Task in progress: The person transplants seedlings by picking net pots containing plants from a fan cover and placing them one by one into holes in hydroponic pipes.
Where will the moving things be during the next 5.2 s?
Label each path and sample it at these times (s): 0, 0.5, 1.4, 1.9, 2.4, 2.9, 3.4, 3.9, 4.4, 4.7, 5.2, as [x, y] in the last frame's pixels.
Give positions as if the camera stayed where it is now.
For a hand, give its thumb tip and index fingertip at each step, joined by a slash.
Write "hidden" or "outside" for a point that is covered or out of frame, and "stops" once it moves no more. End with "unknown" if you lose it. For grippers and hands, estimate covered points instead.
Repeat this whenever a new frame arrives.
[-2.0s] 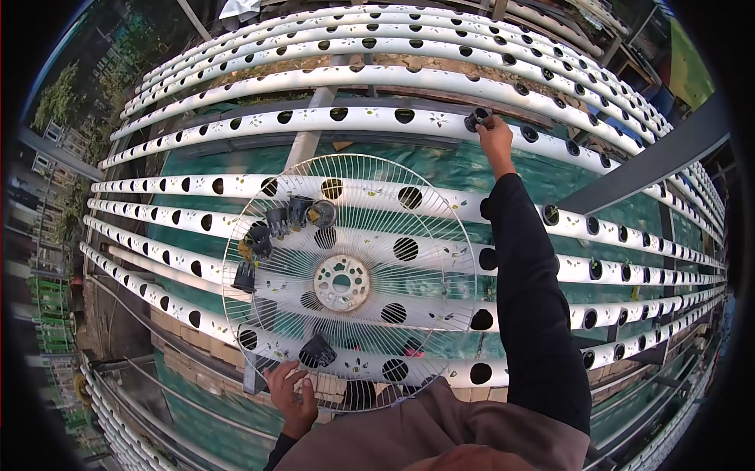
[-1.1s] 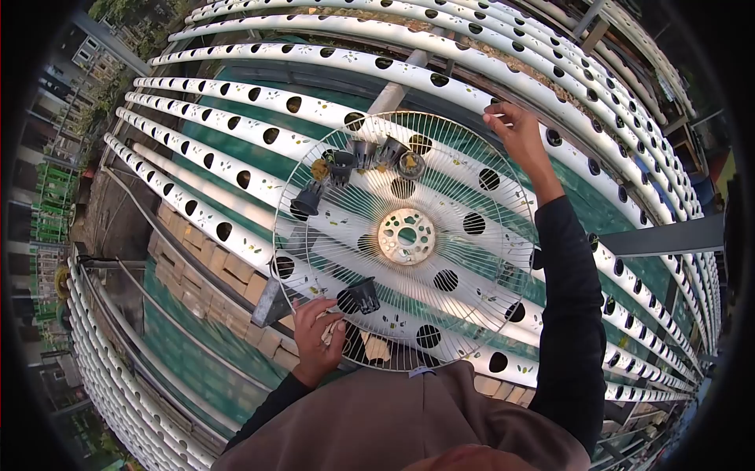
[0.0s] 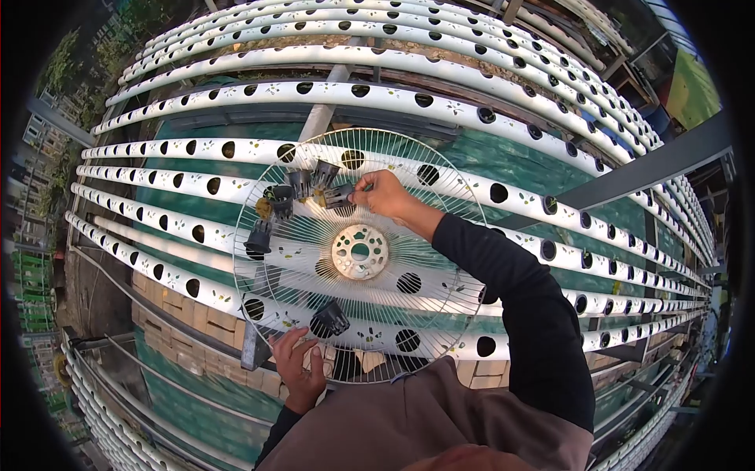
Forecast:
black net pot with seedling: [339, 195] [501, 173] [502, 191] stops
black net pot with seedling: [324, 174] [324, 174] [324, 174] [324, 174] [324, 174] [324, 174] [363, 190] [517, 228] [499, 236] stops
left hand: [316, 351]/[316, 344] [316, 350]/[317, 345] [315, 349]/[317, 343] [315, 348]/[317, 343] [316, 348]/[317, 344] [320, 351]/[317, 346] [322, 357]/[318, 349] [325, 356]/[322, 350] [328, 358]/[325, 350] [321, 360]/[317, 353] [245, 328]/[240, 322]
right hand: [349, 200]/[357, 199] [508, 175]/[513, 174] [499, 196]/[511, 195] [499, 197]/[510, 198] [500, 199]/[510, 190] [404, 188]/[412, 176] [369, 192]/[377, 187] [524, 230]/[529, 226] [494, 247]/[501, 239] [500, 231]/[507, 223] [293, 230]/[295, 205]

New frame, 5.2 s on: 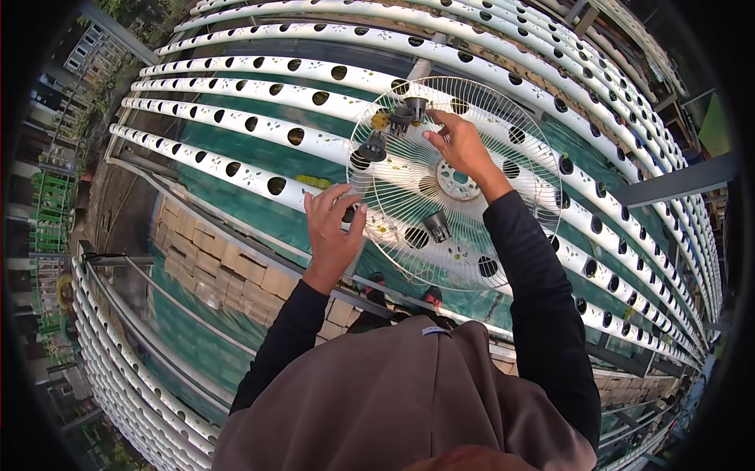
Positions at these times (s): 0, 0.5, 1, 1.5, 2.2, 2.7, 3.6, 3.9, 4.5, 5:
black net pot with seedling: [400, 120] [417, 129] [535, 194] [577, 251] [556, 243] stops
black net pot with seedling: [373, 147] [373, 147] [375, 148] [390, 152] [442, 205] [487, 239] [548, 298] [552, 291] [544, 289] [544, 289]
left hand: [363, 210]/[359, 203] [345, 189]/[339, 181] [366, 150]/[365, 144] [381, 155]/[379, 151] [436, 208]/[436, 201] [485, 241]/[484, 233] [513, 293]/[512, 286] [480, 263]/[477, 259] [387, 222]/[382, 209] [382, 236]/[371, 217]
right hand: [427, 135]/[431, 116] [420, 130]/[425, 129] [546, 201]/[541, 198] [584, 261]/[581, 257] [553, 257]/[561, 248] [555, 272]/[564, 262] [535, 306]/[564, 292] [540, 295]/[565, 288] [549, 278]/[570, 272] [465, 151]/[479, 128]

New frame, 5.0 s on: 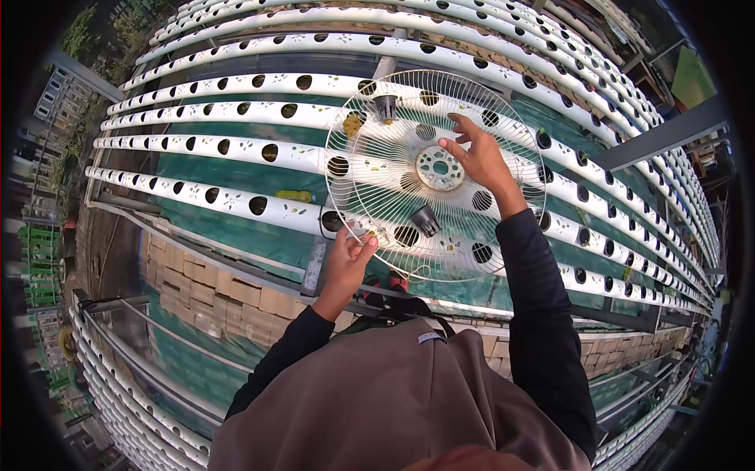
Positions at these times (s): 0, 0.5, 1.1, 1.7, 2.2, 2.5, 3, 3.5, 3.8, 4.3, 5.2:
round white wire fan cover: [440, 167] [438, 170] [421, 168] [421, 170] [420, 169] [420, 166] stops
black net pot with seedling: [385, 108] [392, 108] [485, 57] stops
black net pot: [426, 220] [426, 220] [426, 220] [426, 220] [426, 220] [426, 220] [426, 220] [426, 220] [426, 220] [426, 220] [395, 218]
left hand: [371, 240]/[358, 222] [381, 238]/[375, 226] [339, 228]/[341, 215] [339, 225]/[343, 213] [333, 222]/[340, 213] [333, 220]/[341, 210] [332, 219]/[342, 207] [330, 217]/[343, 210] [330, 217]/[346, 212] [328, 209]/[352, 210] [336, 131]/[357, 110]
right hand: [441, 141]/[453, 116] [386, 109]/[395, 98] [489, 57]/[490, 59] [479, 61]/[485, 58] [513, 74]/[515, 68] [558, 109]/[556, 103] [543, 191]/[538, 184] [534, 211]/[535, 196] [532, 213]/[535, 196] [467, 206]/[471, 183] [395, 229]/[391, 198]

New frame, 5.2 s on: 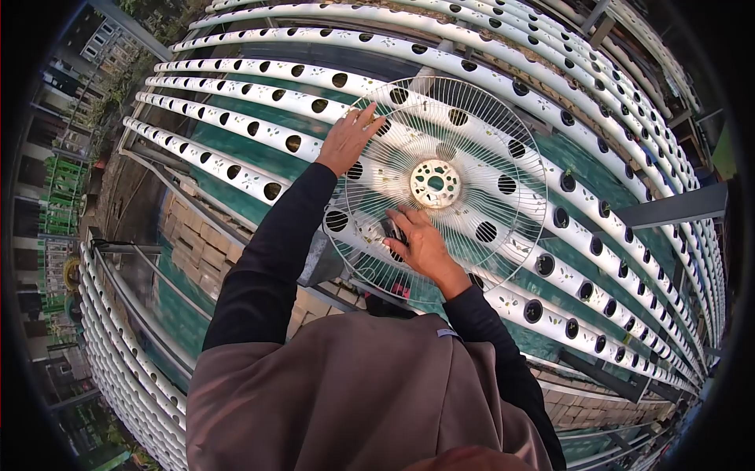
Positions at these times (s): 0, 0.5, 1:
yellowish plant scrap: [367, 119] [366, 119] [357, 179]
left hand: [356, 135]/[378, 118] [363, 126]/[367, 111] [348, 163]/[362, 161]

